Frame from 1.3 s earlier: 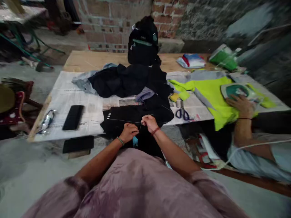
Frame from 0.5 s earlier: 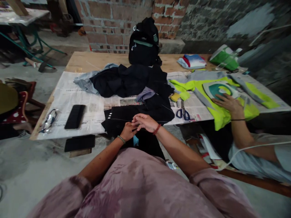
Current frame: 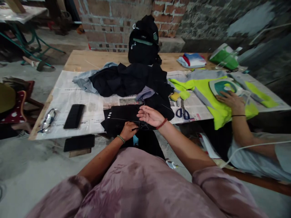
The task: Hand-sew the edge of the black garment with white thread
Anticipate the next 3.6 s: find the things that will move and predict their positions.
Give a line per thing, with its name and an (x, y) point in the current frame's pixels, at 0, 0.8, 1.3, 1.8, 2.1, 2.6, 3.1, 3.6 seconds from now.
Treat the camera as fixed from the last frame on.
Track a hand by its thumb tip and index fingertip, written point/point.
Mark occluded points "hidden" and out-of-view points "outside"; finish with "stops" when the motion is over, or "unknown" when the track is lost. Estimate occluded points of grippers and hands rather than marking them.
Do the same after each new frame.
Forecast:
needle with white thread: (141, 117) (159, 100) (149, 114) (152, 118) (152, 113) (152, 117) stops
left hand: (138, 129)/(139, 129) (138, 128)/(139, 128) (138, 128)/(139, 129) (132, 130)/(137, 124) (114, 119)/(117, 118) (97, 124)/(103, 118) (133, 121)/(133, 116) (115, 118)/(116, 114)
right hand: (142, 108)/(139, 109) (167, 83)/(160, 83) (153, 111)/(149, 105) (148, 125)/(147, 126) (149, 117)/(147, 118) (149, 122)/(148, 122) stops

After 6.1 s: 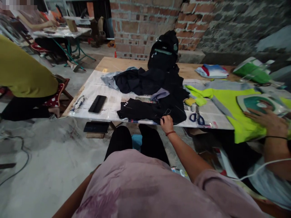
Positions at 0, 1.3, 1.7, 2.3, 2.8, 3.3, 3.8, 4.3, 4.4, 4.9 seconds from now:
black garment with white stripes: (151, 112) (151, 117) (151, 122) (149, 114) (149, 111) stops
needle with white thread: (165, 114) (169, 118) (170, 121) (166, 117) (165, 115) stops
right hand: (161, 120)/(161, 120) (165, 125)/(164, 124) (166, 127)/(164, 127) (162, 122)/(161, 122) (162, 120)/(162, 121) (162, 119)/(163, 120) (162, 119)/(163, 120) stops

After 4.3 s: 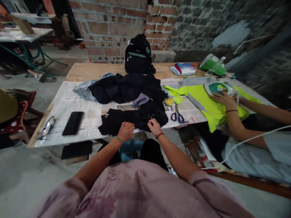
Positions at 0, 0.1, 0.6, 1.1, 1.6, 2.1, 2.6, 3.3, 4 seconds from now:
needle with white thread: (151, 119) (151, 119) (151, 119) (151, 119) (151, 117) (151, 117) (149, 121) (141, 121) (139, 120)
left hand: (134, 129)/(135, 129) (134, 129)/(135, 129) (135, 128)/(136, 126) (134, 124)/(134, 125) (133, 124)/(134, 125) (137, 128)/(136, 123) (135, 127)/(137, 127) stops
right hand: (148, 123)/(149, 125) (149, 123)/(149, 124) (149, 123)/(149, 125) (148, 124)/(149, 125) (140, 128)/(140, 121) (138, 124)/(138, 124) (152, 122)/(150, 116) (141, 122)/(138, 123) (137, 121)/(137, 119)

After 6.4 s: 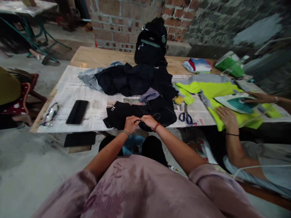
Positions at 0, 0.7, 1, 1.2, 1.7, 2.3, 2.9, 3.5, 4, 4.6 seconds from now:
needle with white thread: (144, 119) (144, 118) (144, 119) (149, 114) (145, 122) stops
right hand: (141, 119)/(143, 122) (141, 118)/(142, 121) (141, 118)/(142, 123) (153, 112)/(150, 110) (141, 126)/(139, 127) (141, 126)/(140, 127) (141, 125)/(141, 129) (141, 127)/(140, 131) (141, 126)/(139, 128) (141, 125)/(140, 127)

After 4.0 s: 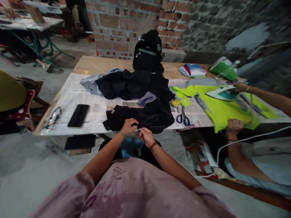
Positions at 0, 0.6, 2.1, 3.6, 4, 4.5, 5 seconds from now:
needle with white thread: (144, 124) (144, 124) (140, 117) (165, 99) (149, 118) stops
left hand: (137, 126)/(139, 125) (139, 126)/(139, 127) (140, 125)/(139, 126) (139, 125)/(139, 126) (139, 125)/(139, 125) (135, 123)/(138, 123) (103, 129)/(106, 127)
right hand: (140, 128)/(139, 130) (140, 127)/(139, 129) (138, 114)/(140, 117) (179, 81)/(174, 78) (152, 119)/(150, 118) (155, 117)/(155, 116) (152, 119)/(153, 118)

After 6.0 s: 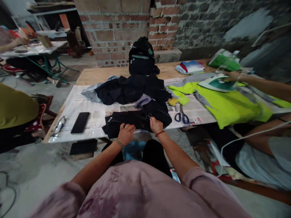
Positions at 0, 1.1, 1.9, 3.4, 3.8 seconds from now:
needle with white thread: (148, 118) (149, 118) (149, 118) (142, 127) (142, 127)
left hand: (133, 132)/(137, 129) (137, 128)/(138, 128) stops
right hand: (150, 119)/(151, 119) (151, 119)/(151, 119) (153, 117)/(152, 117) (140, 132)/(138, 133) (139, 131)/(138, 132)

